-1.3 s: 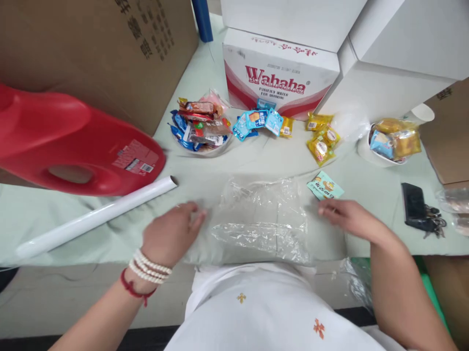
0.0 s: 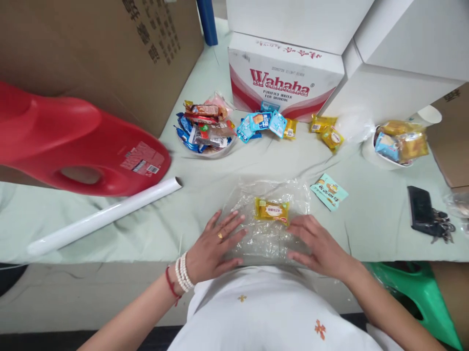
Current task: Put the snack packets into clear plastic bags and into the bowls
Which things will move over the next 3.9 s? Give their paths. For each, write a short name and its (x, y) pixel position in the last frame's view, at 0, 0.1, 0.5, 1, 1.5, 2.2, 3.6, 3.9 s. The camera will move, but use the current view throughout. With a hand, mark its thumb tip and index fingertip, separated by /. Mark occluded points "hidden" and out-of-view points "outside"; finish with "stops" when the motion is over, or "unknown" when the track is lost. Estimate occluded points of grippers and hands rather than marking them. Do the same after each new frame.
clear plastic bag: (270, 222) (266, 220) (273, 202) (277, 204) (260, 201) (266, 210) (397, 156) (426, 111)
yellow snack packet: (272, 211) (272, 211) (272, 211) (272, 211) (273, 212) (262, 212) (401, 156) (427, 110)
left hand: (240, 254)/(248, 231) (233, 246)/(240, 240) (242, 196)/(241, 200) (246, 193)/(242, 173) (268, 209)/(268, 212) (244, 212)/(240, 217) (250, 227)/(251, 216) (235, 231)/(237, 223)
right hand: (287, 252)/(281, 230) (294, 258)/(287, 246) (306, 206)/(304, 211) (273, 189)/(273, 179) (275, 209)/(265, 202) (276, 220)/(258, 215) (368, 178)/(379, 163) (434, 108)/(433, 101)

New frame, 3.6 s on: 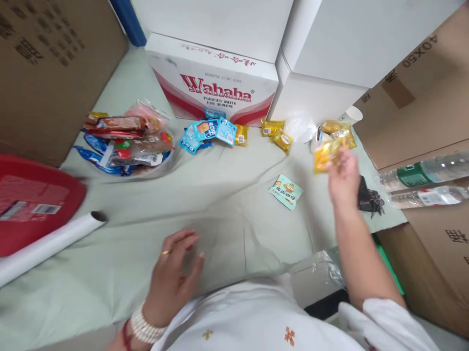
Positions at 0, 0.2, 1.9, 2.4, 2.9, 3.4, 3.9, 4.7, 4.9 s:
clear plastic bag: (331, 152) (348, 111) hidden hidden hidden hidden hidden hidden hidden
yellow snack packet: (331, 153) (348, 111) (352, 117) (353, 109) stops
small white bowl of snacks: (331, 137) (331, 137) (344, 132) (343, 128) (348, 131) stops
clear plastic bag: hidden hidden hidden hidden hidden (291, 161) (239, 219) (234, 226) (254, 238)
left hand: (202, 253)/(203, 240) (187, 262)/(189, 252) unknown
right hand: (313, 175)/(320, 160) (352, 109)/(351, 104) (347, 127)/(355, 116) (345, 116)/(364, 103) (331, 139)/(330, 141) (291, 167)/(292, 168) (274, 224)/(274, 222) (270, 220)/(274, 218) (271, 221)/(274, 219)

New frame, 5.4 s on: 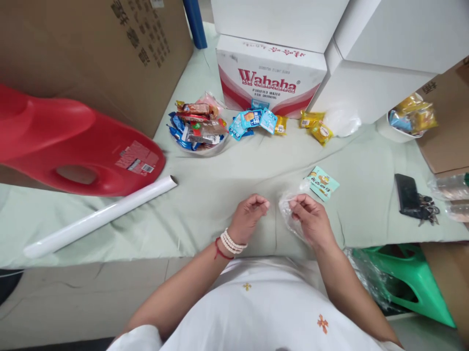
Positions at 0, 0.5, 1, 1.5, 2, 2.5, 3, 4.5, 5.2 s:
clear plastic bag: (292, 212) (288, 206) (286, 197) (277, 201) (284, 201) (276, 196) (274, 197) (268, 196) (268, 196)
yellow snack packet: (321, 133) (321, 133) (321, 133) (321, 133) (321, 133) (321, 133) (321, 133) (317, 133) (266, 190)
left hand: (273, 202)/(268, 208) (276, 201)/(271, 209) (274, 203)/(270, 209) (265, 202)/(259, 203) (270, 193)/(268, 199) (261, 195)/(259, 194) (243, 188)/(239, 195) (226, 227)/(244, 201) (219, 243)/(242, 216)
right hand: (290, 203)/(292, 203) (302, 204)/(303, 205) (285, 205)/(282, 198) (281, 203)/(287, 204) (300, 198)/(300, 202) (289, 196)/(289, 199) (301, 184)/(306, 188) (321, 141)/(323, 130) (280, 211)/(273, 196)

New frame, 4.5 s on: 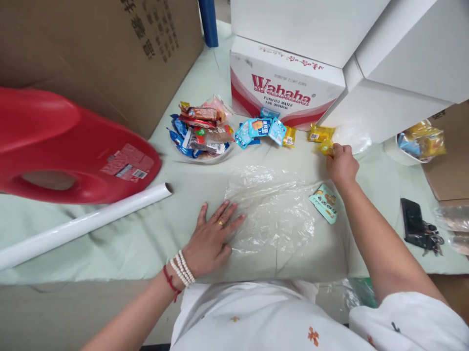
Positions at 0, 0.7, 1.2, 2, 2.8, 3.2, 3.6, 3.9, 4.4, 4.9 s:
clear plastic bag: (271, 210) (271, 210) (271, 200) (273, 202) (271, 199) (265, 210) (280, 202) (283, 205) (252, 203) (332, 184)
yellow snack packet: (326, 148) (269, 207) (269, 207) (269, 207) (269, 207) (264, 210) (277, 208) (269, 204) (252, 203) (330, 184)
left hand: (222, 245)/(244, 217) (213, 264)/(241, 236) (232, 215)/(235, 217) (233, 198)/(235, 200) (243, 188)/(244, 184) (234, 198)/(234, 197) (273, 206)/(279, 204) (274, 214)/(279, 207) (243, 211)/(248, 203) (244, 214)/(245, 209)
right hand: (329, 157)/(332, 146) (284, 233)/(278, 216) (304, 220)/(301, 222) (267, 180)/(266, 183) (276, 182)/(272, 182) (271, 221)/(256, 214) (285, 221)/(274, 212) (298, 205)/(297, 204) (257, 202)/(255, 200) (339, 187)/(343, 178)

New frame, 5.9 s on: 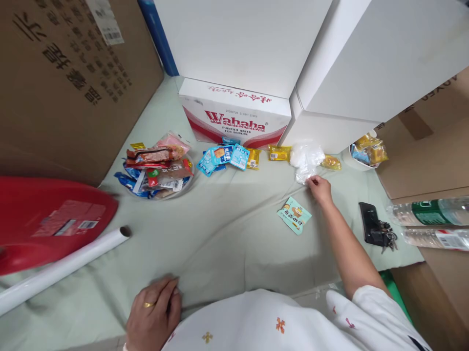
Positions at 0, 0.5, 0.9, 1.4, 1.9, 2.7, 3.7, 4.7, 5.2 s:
clear plastic bag: (304, 175) (257, 238) (251, 242) (256, 231) (251, 236) (230, 238) (244, 236) (244, 238) (243, 240)
small folded plastic bag: hidden (261, 222) (270, 218) stops
left hand: (174, 290)/(180, 284) (247, 239)/(246, 246) (256, 250)/(245, 254) (220, 258)/(216, 255) (229, 234)/(227, 238) (207, 235)/(197, 245) (227, 238)/(226, 244) (238, 254)/(249, 245) (233, 265)/(242, 263)
right hand: (308, 180)/(311, 182) (266, 242)/(266, 244) (262, 248)/(261, 244) (273, 238)/(274, 237) (279, 230)/(281, 230) (256, 236)/(256, 238) (262, 228)/(261, 225) (260, 244)/(263, 246) (268, 264)/(268, 267)

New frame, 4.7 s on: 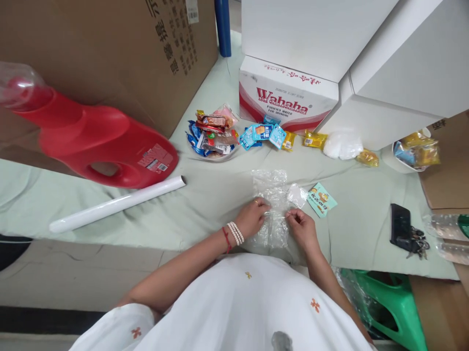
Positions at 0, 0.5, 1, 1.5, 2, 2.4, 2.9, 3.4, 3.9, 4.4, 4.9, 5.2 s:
clear plastic bag: (270, 207) (270, 207) (268, 208) (269, 202) (268, 201) (264, 207) (266, 212) (257, 201) (264, 207) (262, 210) (270, 209) (270, 209)
yellow snack packet: (289, 141) (289, 141) (289, 141) (289, 141) (289, 141) (289, 141) (289, 141) (289, 141) (289, 141) (289, 141) (289, 141) (306, 142)
left hand: (265, 217)/(274, 212) (263, 221)/(270, 222) (237, 229)/(235, 229) (239, 241)/(239, 243) (250, 242)/(248, 243) (242, 235)/(242, 237) (229, 227)/(229, 208) (225, 200)/(226, 209) (239, 213)/(246, 198) (242, 211)/(245, 196) (242, 219)/(242, 197) (242, 221)/(241, 197)
right hand: (285, 213)/(286, 217) (290, 229)/(289, 234) (270, 241)/(268, 242) (255, 236)/(253, 238) (252, 236)/(250, 240) (264, 226)/(267, 230) (300, 223)/(303, 211) (291, 206)/(290, 213) (294, 214)/(293, 219) (285, 205)/(281, 195) (293, 141)/(294, 150) (304, 143)/(305, 147)

